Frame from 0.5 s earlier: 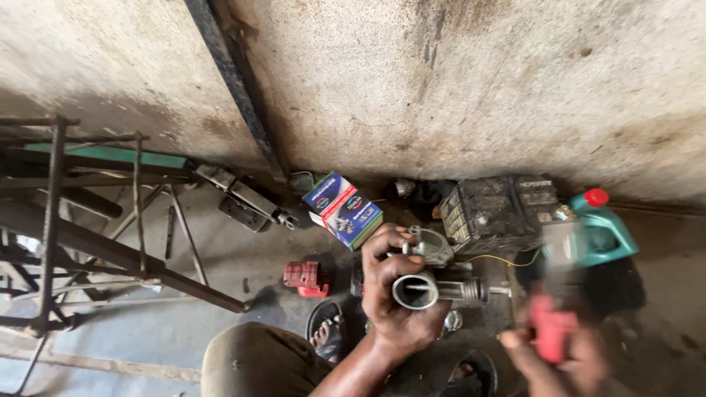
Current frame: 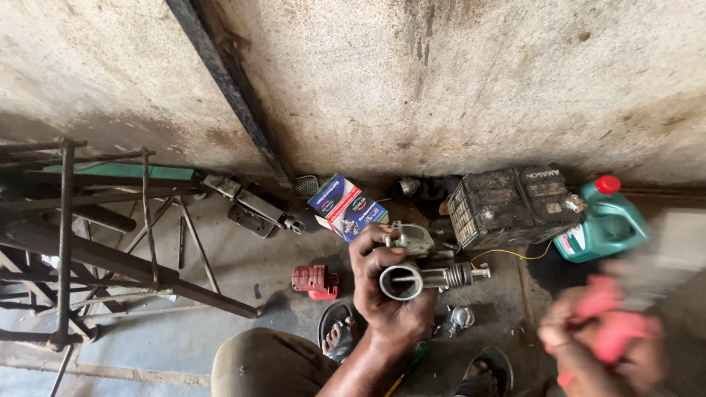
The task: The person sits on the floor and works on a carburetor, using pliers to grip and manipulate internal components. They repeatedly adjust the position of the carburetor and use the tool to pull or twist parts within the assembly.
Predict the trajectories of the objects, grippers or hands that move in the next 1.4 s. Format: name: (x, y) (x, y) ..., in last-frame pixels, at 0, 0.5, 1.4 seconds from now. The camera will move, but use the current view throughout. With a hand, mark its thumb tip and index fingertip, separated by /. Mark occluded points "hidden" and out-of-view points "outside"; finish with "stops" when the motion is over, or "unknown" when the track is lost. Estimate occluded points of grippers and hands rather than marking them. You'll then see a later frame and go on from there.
metal carburetor: (415, 268) (422, 268) (401, 271)
red-handled pliers: (629, 305) (572, 303) (447, 320)
left hand: (432, 267)/(400, 258) (435, 268)/(408, 255) (420, 272)/(370, 239)
right hand: (514, 346)/(535, 313) (491, 336)/(504, 302) (466, 346)/(468, 336)

